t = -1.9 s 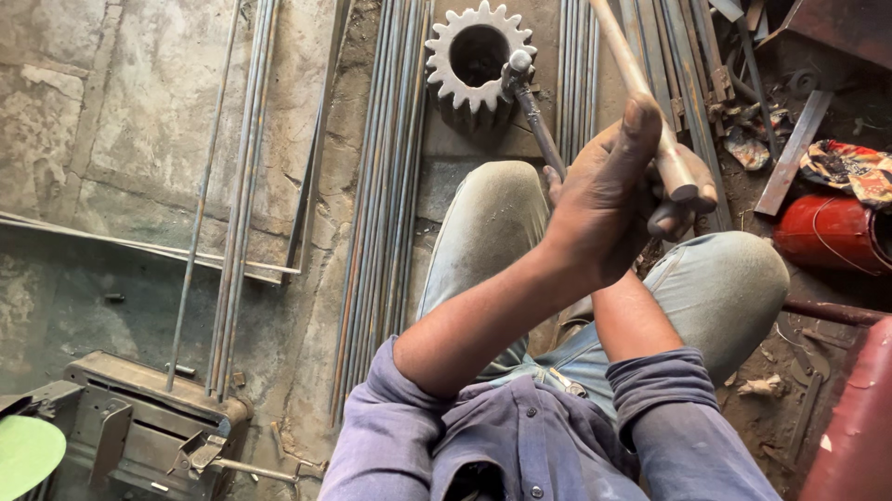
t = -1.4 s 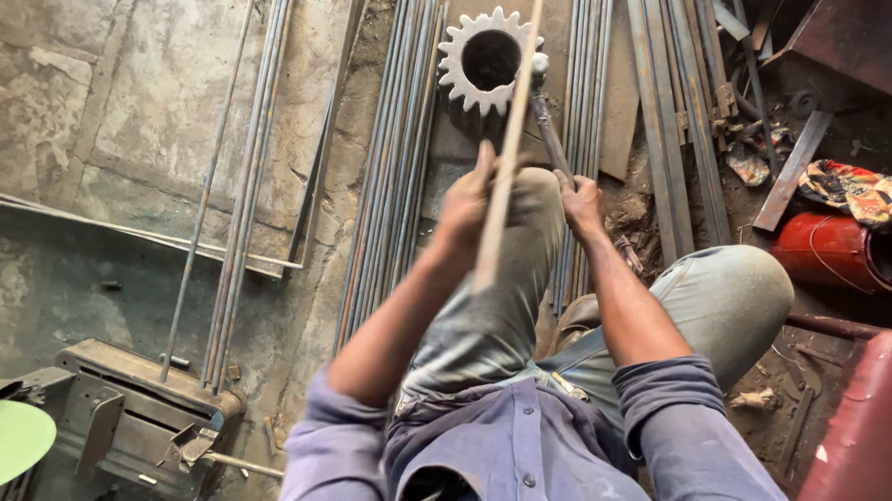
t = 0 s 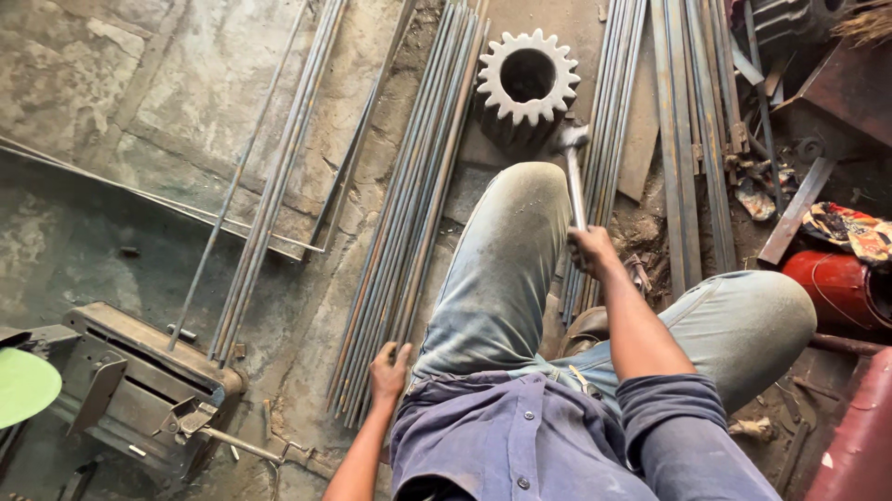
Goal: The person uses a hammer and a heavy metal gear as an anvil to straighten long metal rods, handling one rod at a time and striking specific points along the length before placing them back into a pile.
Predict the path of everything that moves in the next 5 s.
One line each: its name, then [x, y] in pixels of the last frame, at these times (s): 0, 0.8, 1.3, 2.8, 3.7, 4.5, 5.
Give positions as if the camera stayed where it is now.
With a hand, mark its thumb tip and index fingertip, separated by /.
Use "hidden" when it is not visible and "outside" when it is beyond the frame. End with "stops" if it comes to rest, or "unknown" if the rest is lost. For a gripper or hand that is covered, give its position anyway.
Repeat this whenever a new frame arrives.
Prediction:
metal hammer: [576, 184] [562, 230] [562, 230] [562, 230] [565, 203] [565, 177] [582, 218]
left hand: [408, 345]/[401, 347] [393, 281]/[386, 277] [527, 206]/[514, 199] [524, 192]/[509, 191] [541, 178]/[525, 178] [546, 235]/[530, 231] [487, 290]/[487, 292]
right hand: [569, 231]/[572, 239] [638, 424]/[628, 400] outside outside [547, 230]/[552, 227] [532, 235]/[540, 221] [564, 233]/[567, 228]

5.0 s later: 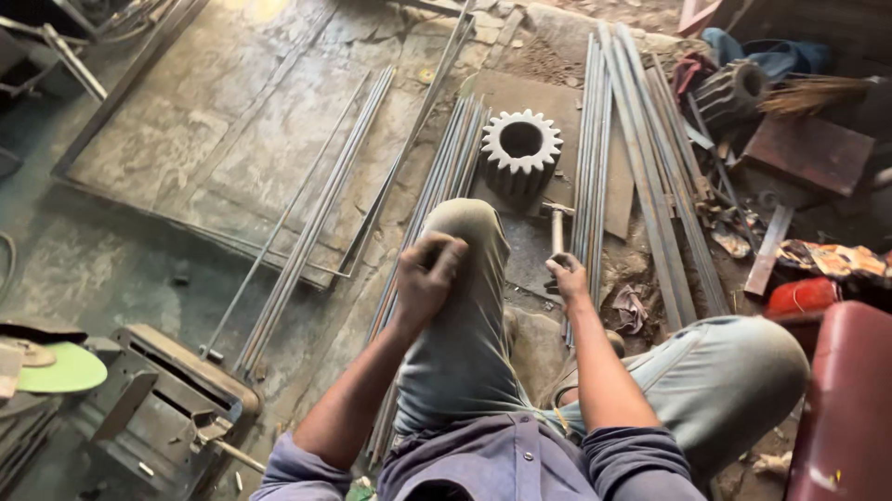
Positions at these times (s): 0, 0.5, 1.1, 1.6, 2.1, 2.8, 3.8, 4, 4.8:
metal hammer: [557, 241] [563, 253] [557, 206] [562, 199] [554, 201] [559, 206] [559, 208] [558, 207] [577, 236]
long metal rod: hidden hidden [312, 228] [321, 218] [341, 189] [391, 165] [506, 138] [499, 141] [565, 39]
left hand: [461, 243]/[462, 248] [341, 258]/[345, 261] [306, 301]/[280, 284] [302, 307]/[284, 301] [305, 301]/[299, 295] [370, 287]/[365, 318] [456, 245]/[452, 256] [458, 224]/[463, 239] [564, 48]/[583, 63]
right hand: [547, 261]/[549, 258] [557, 251]/[554, 248] [585, 204]/[583, 206] [585, 211]/[578, 201] [572, 209]/[569, 206] [569, 218]/[565, 214] [565, 223]/[560, 218] [564, 222]/[560, 218] [567, 229]/[574, 227]

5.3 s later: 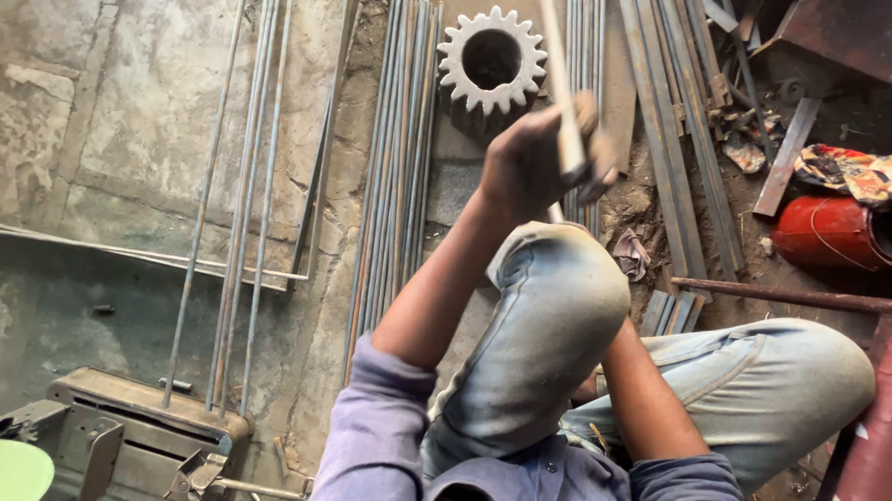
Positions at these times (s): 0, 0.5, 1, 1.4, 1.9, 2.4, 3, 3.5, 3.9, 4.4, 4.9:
metal hammer: [556, 214] [547, 197] [575, 114] [521, 65] [544, 25] [546, 125] [531, 115] [533, 121] [531, 98] [548, 132] [605, 56]
long metal rod: [557, 70] [470, 101] [472, 63] [476, 60] [471, 64] [477, 79] [457, 134] [467, 119] [580, 48] [505, 74] [468, 116]
left hand: [548, 115]/[574, 137] [442, 240]/[444, 265] [448, 161]/[455, 185] [455, 131]/[461, 153] [448, 162]/[456, 188] [444, 197]/[447, 209] [419, 274]/[422, 280] [454, 186]/[462, 203] [579, 66]/[611, 89] [486, 153]/[499, 179] [417, 288]/[411, 293]
right hand: [545, 259]/[539, 251] [535, 262]/[531, 260] [565, 200]/[561, 203] [529, 133]/[528, 147] [548, 92]/[543, 112] [557, 175]/[565, 185] [549, 165]/[562, 175] [554, 163]/[569, 176] [557, 182]/[572, 161] [568, 183]/[570, 205] [603, 144]/[589, 163]

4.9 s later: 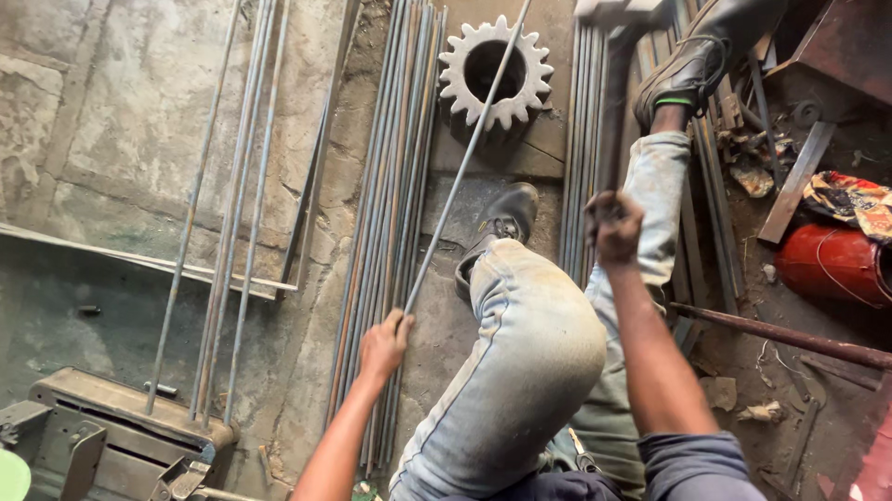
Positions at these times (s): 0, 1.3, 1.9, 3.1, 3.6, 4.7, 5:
metal hammer: [613, 104] [546, 152] [534, 131] [646, 89] [553, 150] [548, 162] [546, 160]
long metal rod: [471, 146] [524, 124] [617, 98] [481, 172] [478, 187] [641, 107] [652, 95]
left hand: [409, 318]/[403, 321] [513, 180]/[521, 201] [610, 127]/[641, 158] [415, 353]/[414, 376] [411, 379]/[409, 403] [654, 191]/[682, 178] [665, 159]/[682, 186]
right hand: [606, 193]/[590, 208] [547, 208]/[559, 202] [552, 210]/[560, 203] [586, 156]/[596, 147] [553, 219]/[565, 212] [562, 246]/[565, 232] [560, 252]/[563, 239]

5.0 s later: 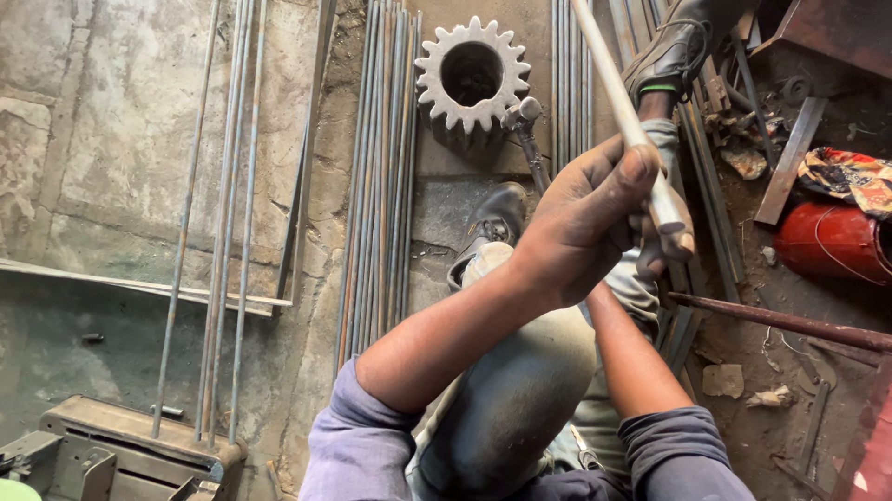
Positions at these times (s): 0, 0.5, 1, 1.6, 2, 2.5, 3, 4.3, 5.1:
metal hammer: [531, 150] [545, 180] [592, 70] [533, 137] [534, 146] [516, 119] [548, 179] [560, 137] [525, 133]
long metal rod: [616, 90] [471, 120] [471, 106] [461, 116] [485, 128] [573, 93] [477, 94] [456, 187] [548, 88]
left hand: [632, 156]/[654, 180] [442, 248]/[453, 267] [449, 208]/[447, 214] [444, 233]/[433, 233] [481, 222]/[491, 240] [567, 111]/[602, 138] [457, 226]/[459, 244] [402, 378]/[407, 402] [563, 205]/[581, 128]
right hand: [552, 242]/[555, 228] [549, 257]/[557, 245] [548, 166]/[557, 149] [550, 205]/[563, 195] [547, 211]/[561, 201] [534, 195]/[539, 176] [547, 245]/[553, 246] [559, 202]/[575, 190] [561, 235]/[572, 225]

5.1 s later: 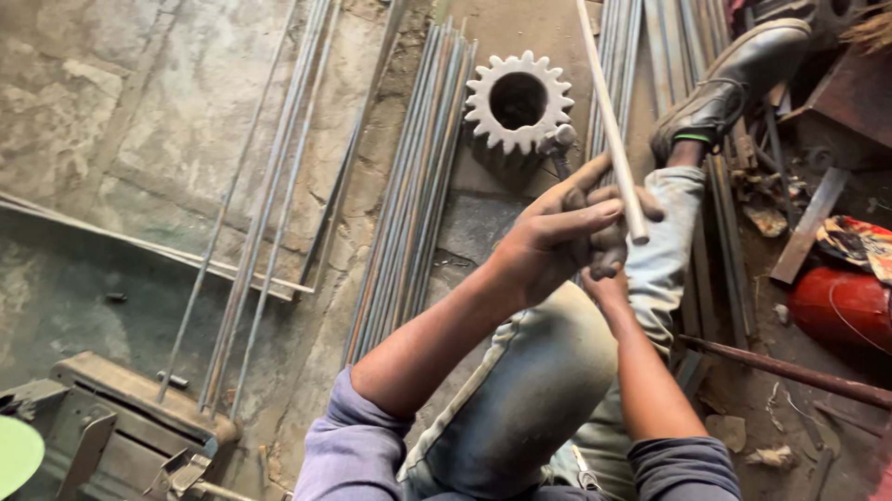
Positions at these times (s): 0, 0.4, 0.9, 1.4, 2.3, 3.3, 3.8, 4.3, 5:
metal hammer: [562, 161] [569, 172] [568, 167] [587, 211] [567, 101] [567, 191] [560, 171] [579, 258] [690, 131]
long metal rod: [605, 104] [655, 78] [628, 95] [508, 123] [521, 123] [532, 142] [653, 93] [588, 123] [510, 175]
left hand: [604, 206]/[627, 146] [658, 149]/[692, 182] [617, 182]/[657, 199] [452, 277]/[455, 289] [488, 209]/[487, 227] [511, 228]/[514, 247] [646, 113]/[684, 145] [568, 132]/[620, 141] [445, 330]/[452, 332]
right hand: [582, 263]/[594, 255] [579, 265]/[587, 254] [580, 266]/[595, 252] [579, 279]/[588, 275] [581, 170]/[575, 179] [573, 235]/[579, 248] [567, 239]/[571, 249] [571, 252]/[573, 268] [655, 199]/[632, 197]

